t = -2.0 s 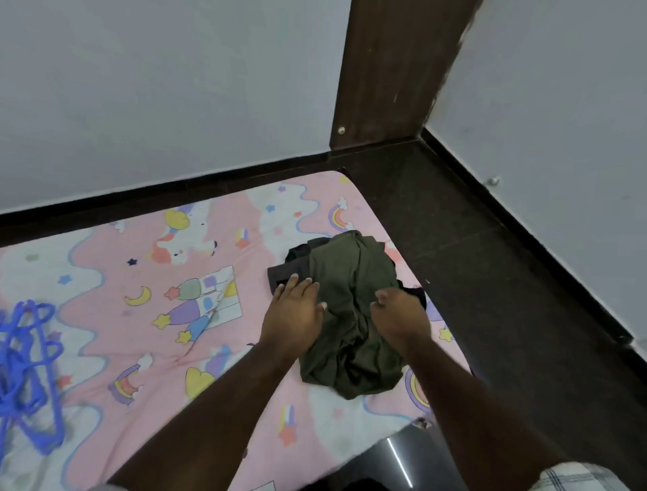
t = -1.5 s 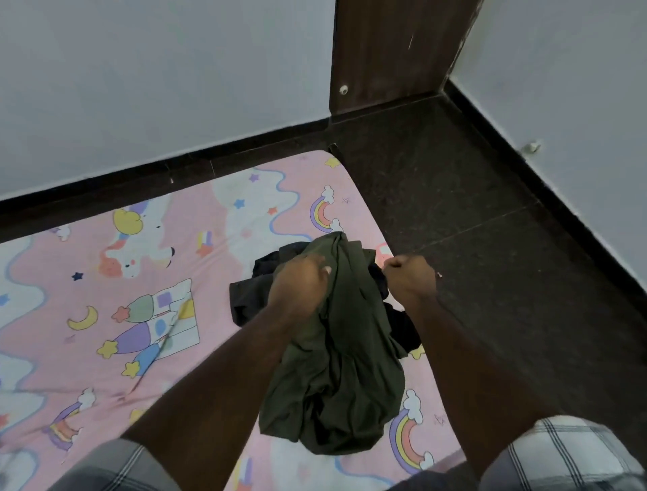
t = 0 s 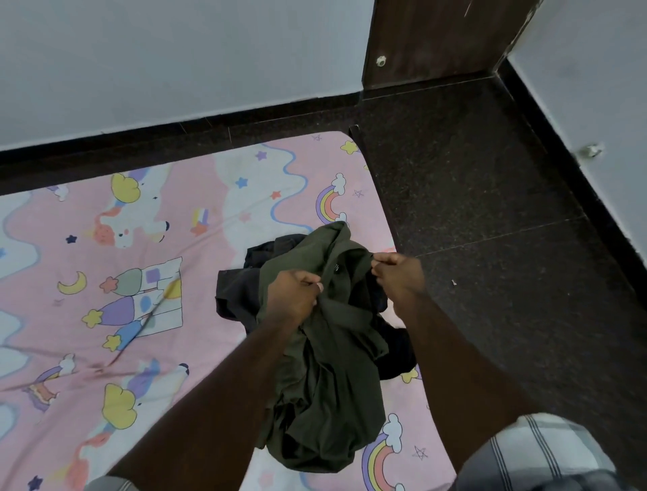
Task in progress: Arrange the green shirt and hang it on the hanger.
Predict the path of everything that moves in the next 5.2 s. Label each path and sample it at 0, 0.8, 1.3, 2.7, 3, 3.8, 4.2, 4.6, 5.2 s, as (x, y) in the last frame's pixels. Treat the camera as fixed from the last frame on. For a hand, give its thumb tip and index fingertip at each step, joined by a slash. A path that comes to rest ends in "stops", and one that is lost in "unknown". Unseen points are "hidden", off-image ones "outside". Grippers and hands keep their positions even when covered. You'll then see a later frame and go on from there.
olive green button-up shirt: (326, 354) (249, 379) outside hidden hidden outside hidden outside outside
left hand: (319, 286)/(322, 284) (63, 352)/(72, 348) unknown
right hand: (370, 263)/(369, 258) (196, 273)/(174, 245) unknown

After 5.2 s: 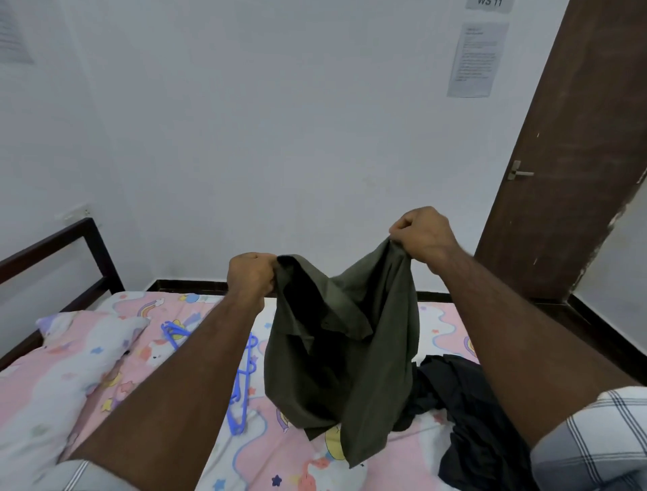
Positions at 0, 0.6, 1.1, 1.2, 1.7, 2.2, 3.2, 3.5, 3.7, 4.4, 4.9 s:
olive green button-up shirt: (344, 344) (348, 336) (359, 333) (359, 337) (360, 342) (365, 357) (345, 413) (345, 413) (345, 413) (342, 423) (323, 379)
left hand: (276, 271)/(276, 269) (274, 313)/(282, 307) (294, 379)/(298, 369) (303, 390)/(299, 377) (301, 344)/(302, 330) (287, 356)/(291, 366) (307, 379)/(306, 384) (299, 379)/(298, 382) (285, 380)/(284, 383) (284, 394)/(286, 395) (250, 336)/(244, 334)
right hand: (403, 234)/(394, 237) (387, 193)/(382, 188) (383, 195)/(379, 189) (383, 193)/(381, 189) (391, 197)/(388, 193) (401, 233)/(399, 230) (363, 371)/(365, 374) (349, 377)/(349, 377) (334, 373)/(335, 374) (313, 354)/(318, 353) (321, 311)/(322, 307)

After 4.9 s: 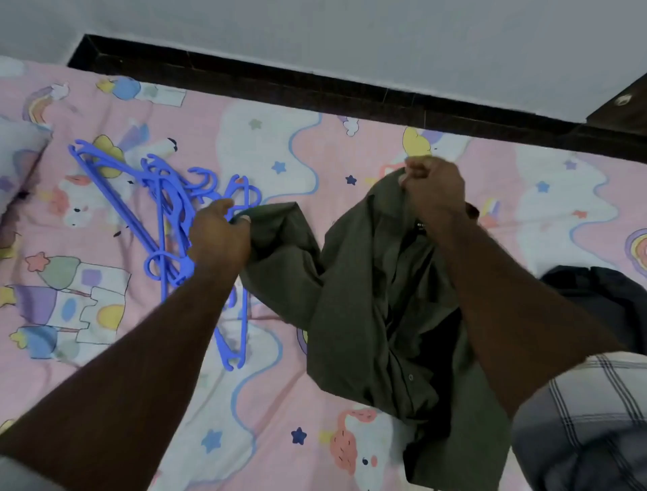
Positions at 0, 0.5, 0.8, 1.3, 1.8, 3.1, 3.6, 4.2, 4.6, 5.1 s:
olive green button-up shirt: (389, 314) (393, 317) (386, 312) (384, 313) (402, 323) (399, 319) (420, 327) (575, 482) hidden hidden
left hand: (241, 214)/(230, 203) (322, 262)/(323, 246) (298, 263)/(298, 269) (253, 262)/(249, 246) (372, 303)/(372, 304) (327, 270)/(313, 261) (318, 249)/(319, 246) (265, 338)/(272, 344) unknown
right hand: (406, 174)/(406, 162) (381, 250)/(380, 246) (367, 225)/(381, 219) (401, 232)/(402, 225) (453, 277)/(451, 272) (471, 250)/(476, 253) (524, 262)/(518, 242) outside unknown

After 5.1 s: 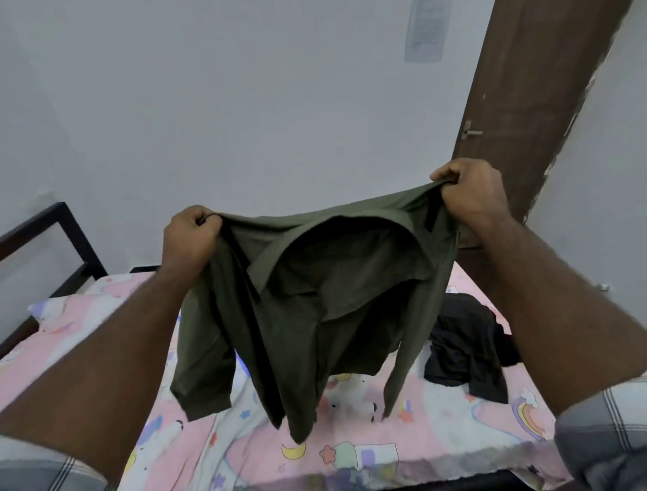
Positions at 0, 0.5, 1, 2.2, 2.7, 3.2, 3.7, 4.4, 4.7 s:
olive green button-up shirt: (318, 309) (330, 337) (329, 334) (320, 352) (320, 352) (320, 352) (320, 352) (325, 352) (328, 350)
blue plastic hanger: (236, 335) (236, 335) (236, 335) (236, 335) (234, 339) (244, 304) (305, 303) (292, 293) (290, 294)
left hand: (212, 221)/(218, 228) (251, 262)/(255, 261) (285, 272)/(275, 267) (229, 338)/(226, 336) (225, 340)/(225, 339) (223, 288)/(225, 285) (313, 295)/(313, 297) (318, 285)/(316, 285) (316, 286)/(315, 286)
right hand: (459, 188)/(436, 176) (401, 238)/(388, 233) (363, 261)/(360, 253) (250, 326)/(250, 326) (233, 344)/(231, 339) (277, 289)/(278, 283) (337, 302)/(334, 302) (356, 298)/(357, 297) (353, 297)/(354, 298)

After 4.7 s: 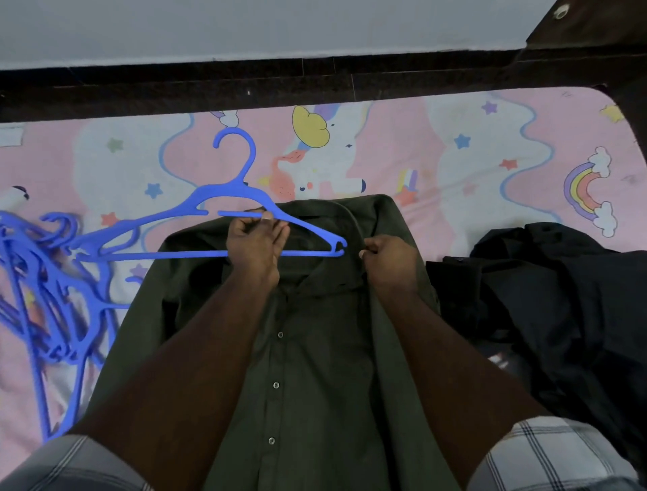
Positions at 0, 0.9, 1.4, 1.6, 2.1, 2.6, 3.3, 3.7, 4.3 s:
olive green button-up shirt: (298, 359) (290, 356) (279, 360) (278, 356) (279, 356) (260, 365) (287, 380) (284, 383) (285, 393)
blue plastic hanger: (214, 221) (291, 232) (287, 229) (290, 227) (304, 227) (300, 227) (289, 244) stops
left hand: (273, 217)/(268, 218) (292, 248)/(303, 248) (241, 265)/(240, 264) (243, 261)/(243, 271) (200, 249)/(209, 256) (198, 192)/(200, 191) (264, 363)/(259, 346) (275, 382)/(268, 371) (286, 453)/(279, 459)
right hand: (366, 249)/(368, 243) (347, 221)/(347, 212) (267, 262)/(265, 256) (268, 252)/(264, 253) (279, 254)/(270, 248) (276, 272)/(273, 269) (273, 346)/(285, 332) (277, 371)/(281, 366) (296, 380)/(296, 378)

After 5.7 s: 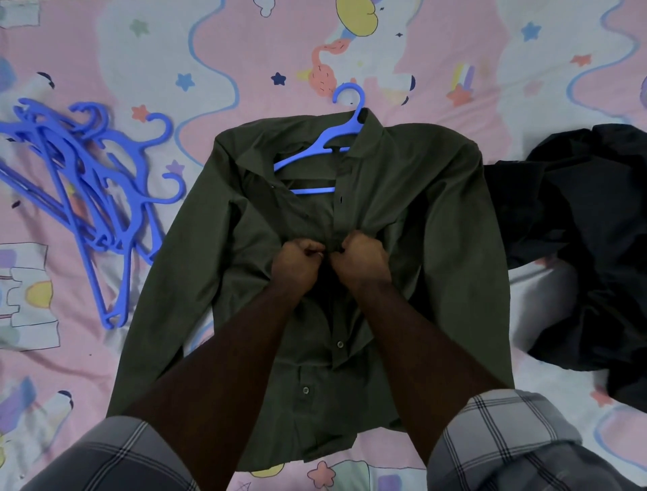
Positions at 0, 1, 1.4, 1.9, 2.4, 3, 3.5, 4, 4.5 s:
left hand: (319, 254)/(323, 248) (322, 244)/(323, 241) (327, 243)/(330, 238) (325, 235)/(331, 234) (324, 238)/(319, 229) (305, 234)/(302, 231) (310, 224)/(309, 214) (318, 212)/(320, 212) (324, 195)/(329, 188)
right hand: (335, 253)/(346, 251) (337, 246)/(340, 246) (335, 245)/(335, 247) (335, 242)/(328, 237) (339, 244)/(333, 246) (351, 229)/(349, 231) (321, 213)/(342, 204) (336, 203)/(338, 208) (333, 196)/(331, 201)

